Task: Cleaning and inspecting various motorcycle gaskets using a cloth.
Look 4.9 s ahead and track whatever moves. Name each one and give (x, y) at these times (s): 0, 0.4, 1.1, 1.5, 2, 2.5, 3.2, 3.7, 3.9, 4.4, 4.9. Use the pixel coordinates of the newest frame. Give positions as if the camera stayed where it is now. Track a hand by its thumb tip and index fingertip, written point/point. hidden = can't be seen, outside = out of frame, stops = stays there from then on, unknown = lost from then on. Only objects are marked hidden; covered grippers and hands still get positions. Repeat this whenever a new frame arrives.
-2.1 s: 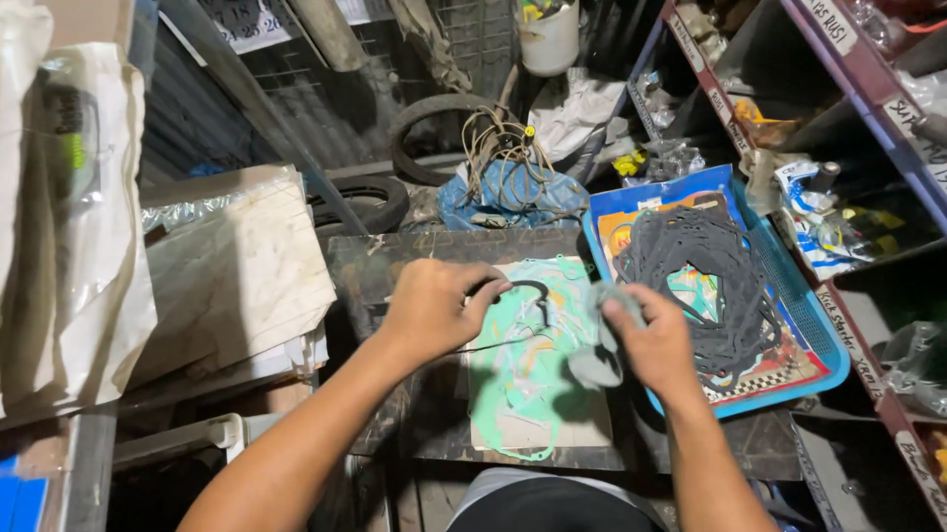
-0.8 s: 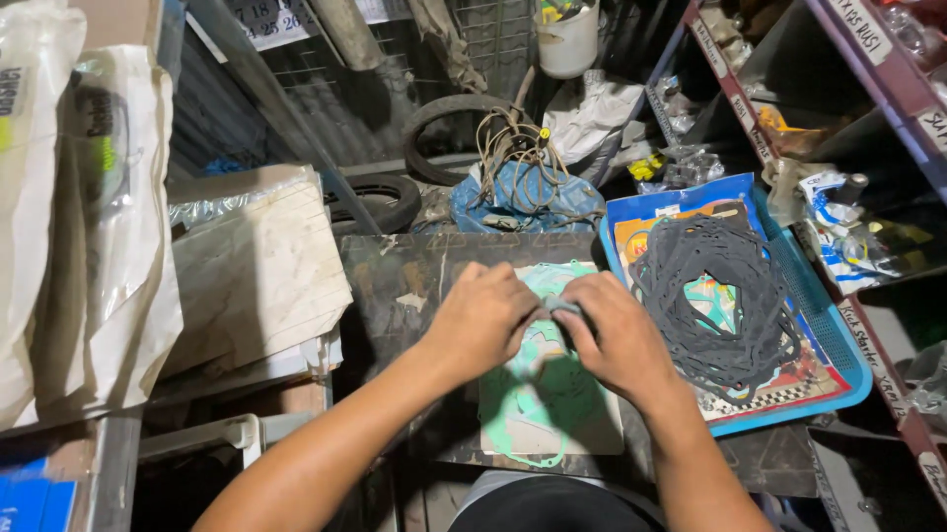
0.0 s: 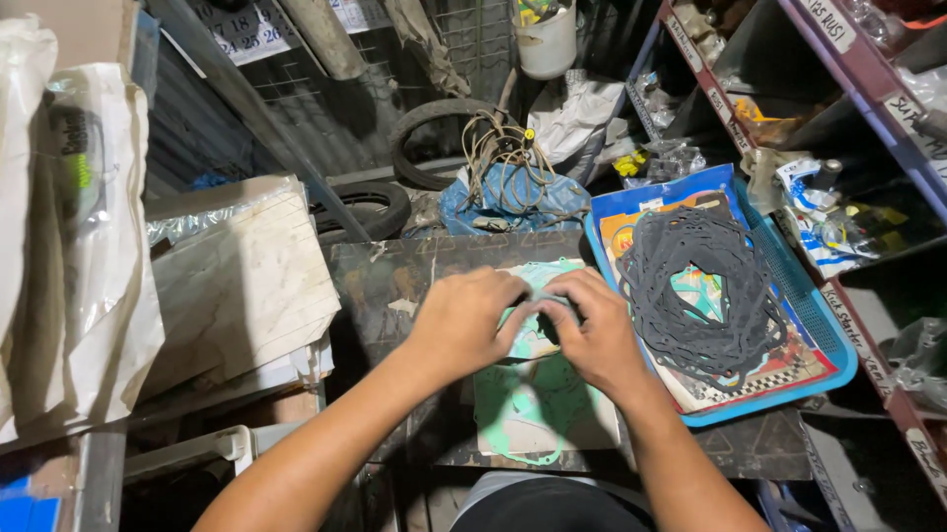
grey cloth: (545, 312) (540, 316) (546, 331) (612, 314) (564, 316) (612, 306) (612, 356) (650, 370) (695, 383) (717, 394) (611, 396)
thin black gasket: (525, 328) (519, 316) (519, 336) (514, 301) (523, 326) (528, 317) (542, 316) (601, 313) (643, 314) (716, 304) hidden
wide green gasket: (524, 402) (524, 402) (524, 402) (524, 402) (524, 402) (524, 402) (524, 402) (524, 402) (524, 402) (524, 402) (537, 371)
left hand: (522, 304)/(519, 292) (519, 294)/(515, 295) (515, 325)/(521, 315) (472, 286)/(476, 275) (501, 302)/(502, 296) (491, 284)/(490, 280) (491, 287)/(480, 285) (543, 337)/(545, 324) (589, 304)/(575, 282) (629, 315)/(629, 307) (515, 375)/(511, 367)
right hand: (542, 297)/(542, 298) (542, 307)/(541, 312) (546, 330)/(548, 321) (621, 316)/(624, 307) (565, 324)/(555, 316) (616, 289)/(610, 286) (625, 319)/(606, 321) (638, 348)/(632, 335) (685, 354)/(680, 343) (716, 365)/(706, 362) (594, 364)/(585, 349)

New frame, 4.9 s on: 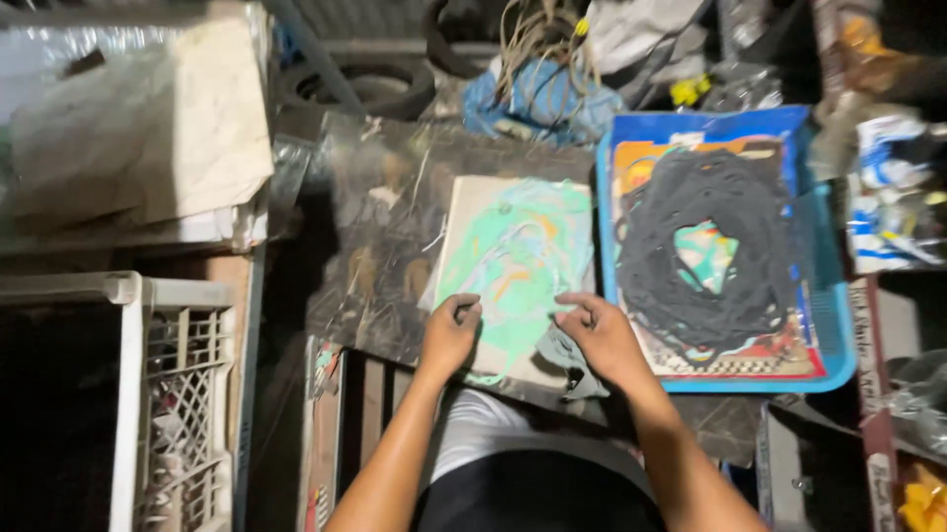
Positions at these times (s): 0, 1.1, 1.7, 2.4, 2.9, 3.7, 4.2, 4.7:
grey cloth: (568, 361) (546, 307) (519, 223) (579, 234) (595, 255) (546, 268) (530, 270) (564, 243)
wide green gasket: (506, 313) (505, 302) (446, 263) (460, 246) (487, 231) (475, 244) (472, 249) (474, 252)
left hand: (477, 312)/(477, 302) (477, 256)/(479, 260) (492, 247)/(487, 248) (455, 238)/(451, 241) (439, 220)/(445, 217) (445, 228)/(445, 233) (447, 245)/(438, 240) (443, 227)/(445, 229)
right hand: (561, 324)/(558, 305) (540, 297)/(551, 294) (526, 253)/(521, 240) (611, 217)/(596, 205) (598, 248)/(601, 230) (544, 248)/(546, 234) (518, 254)/(527, 219) (569, 222)/(563, 217)

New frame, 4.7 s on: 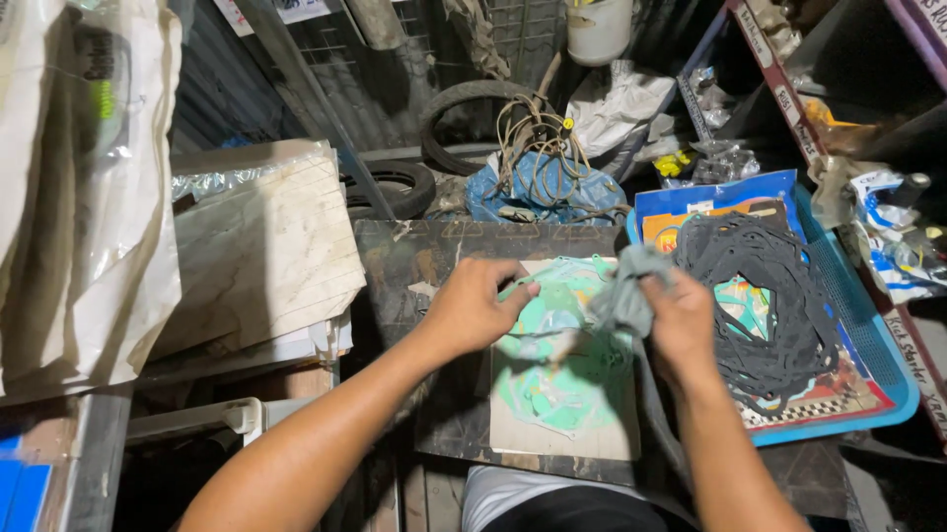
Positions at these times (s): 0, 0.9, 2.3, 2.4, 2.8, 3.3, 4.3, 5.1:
grey cloth: (630, 293) (572, 285) (570, 334) (568, 329) (609, 301) (593, 301) (596, 302) (634, 290)
wide green gasket: (545, 313) (539, 309) (540, 333) (541, 335) (553, 325) (559, 356) (552, 332) (559, 312)
left hand: (527, 294)/(526, 295) (537, 295)/(522, 305) (553, 316)/(542, 328) (550, 320)/(532, 330) (533, 288)/(530, 304) (533, 306)/(527, 310) (523, 273)/(533, 240) (507, 269)/(507, 279)
right hand: (632, 273)/(624, 270) (604, 290)/(576, 283) (568, 334)/(562, 331) (561, 336)/(555, 330) (610, 300)/(612, 293) (583, 310)/(581, 306) (574, 307)/(576, 310) (628, 307)/(630, 298)

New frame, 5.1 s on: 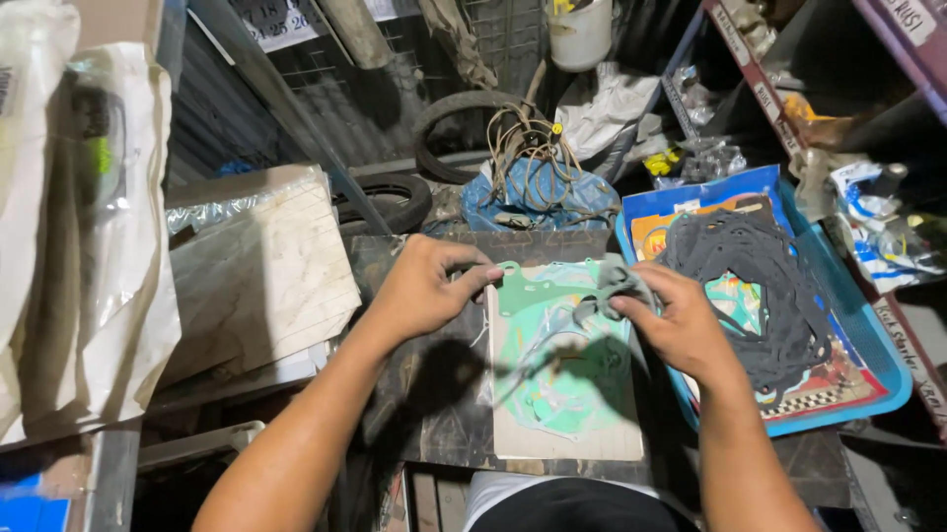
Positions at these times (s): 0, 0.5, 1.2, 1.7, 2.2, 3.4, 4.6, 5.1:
grey cloth: (618, 290) (632, 299) (704, 341) (818, 370) (751, 352) (561, 383) (580, 283) (576, 309)
wide green gasket: (550, 313) (560, 308) (593, 313) (720, 288) (734, 294) stops
thin grey gasket: (562, 384) (562, 384) (562, 384) (562, 384) (562, 384) (594, 349) (576, 315) (558, 330)
left hand: (491, 276)/(492, 285) (515, 276)/(518, 286) (559, 275)/(561, 284) (723, 212)/(758, 172) (601, 304)/(610, 300) (544, 363)/(538, 365) (554, 299)/(552, 294) (548, 313)/(547, 316)
right hand: (614, 306)/(615, 297) (631, 311)/(628, 297) (681, 343)/(682, 334) (805, 349)/(802, 347) (739, 333)/(741, 339) (555, 368)/(559, 357) (587, 296)/(593, 291) (571, 331)/(622, 240)

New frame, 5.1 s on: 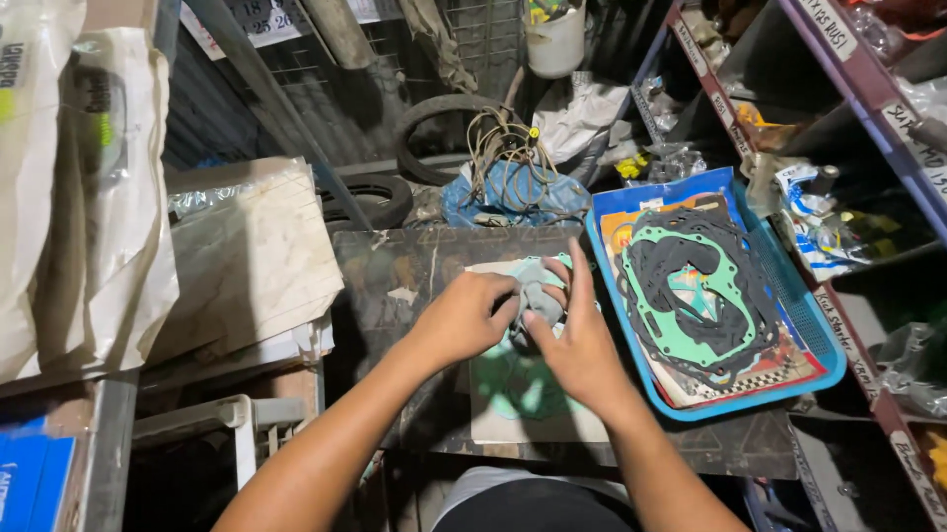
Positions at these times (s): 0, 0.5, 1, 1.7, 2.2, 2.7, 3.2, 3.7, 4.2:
grey cloth: (536, 304) (527, 341) (566, 314) (568, 302) (522, 280) (579, 257) (578, 292) (532, 320) (577, 293)
thin grey gasket: (518, 322) (520, 325) (520, 308) (516, 291) (513, 284) (516, 277) (507, 276) (510, 300) (520, 304)
left hand: (511, 308)/(510, 311) (513, 315)/(516, 314) (484, 283)/(483, 295) (467, 264)/(475, 270) (476, 262)/(485, 268) (462, 246)/(471, 252) (441, 239)/(450, 229) (505, 325)/(499, 302) (481, 299)/(481, 295)
right hand: (532, 325)/(577, 243) (531, 329)/(529, 312) (580, 299)/(585, 300) (581, 293)/(581, 290) (525, 288)/(527, 282) (582, 268)/(589, 256) (587, 265)/(588, 269) (533, 309)/(532, 306) (596, 286)/(597, 276)

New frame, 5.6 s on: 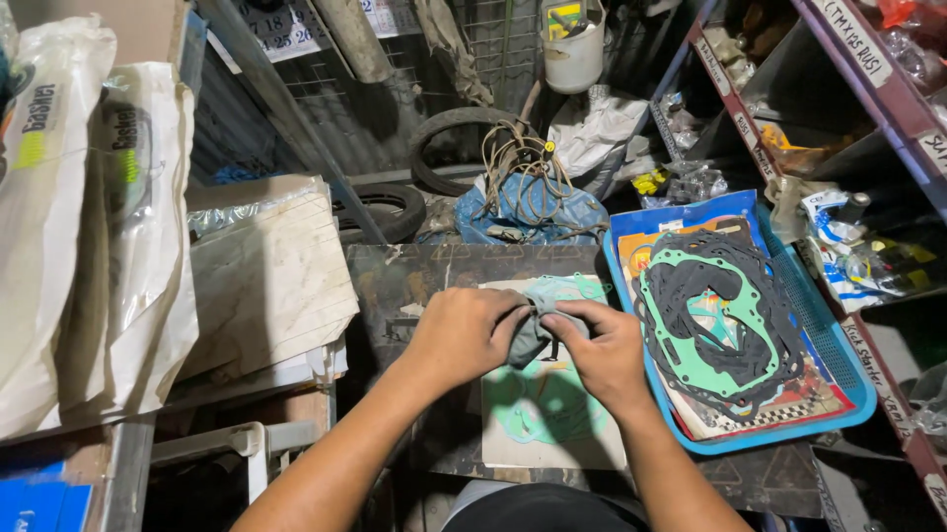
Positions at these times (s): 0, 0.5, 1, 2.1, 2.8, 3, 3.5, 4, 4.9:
grey cloth: (536, 328) (546, 307) (559, 342) (550, 324) (535, 301) (548, 318) (578, 319) (659, 295) (554, 290)
thin grey gasket: (530, 328) (525, 322) (530, 321) (530, 326) (524, 315) (528, 326) (533, 329) (551, 311) (541, 305)
left hand: (520, 314)/(526, 308) (512, 298)/(517, 296) (496, 283)/(505, 291) (519, 301)/(524, 305) (501, 279)/(499, 283) (513, 306)/(508, 297) (511, 308)/(513, 306) (500, 293)/(509, 295) (511, 303)/(521, 303)
right hand: (549, 324)/(555, 311) (562, 316)/(563, 294) (576, 323)/(571, 317) (564, 326)/(569, 329) (547, 312)/(551, 293) (548, 319)/(549, 310) (586, 320)/(586, 313) (665, 312)/(666, 290) (589, 309)/(609, 274)

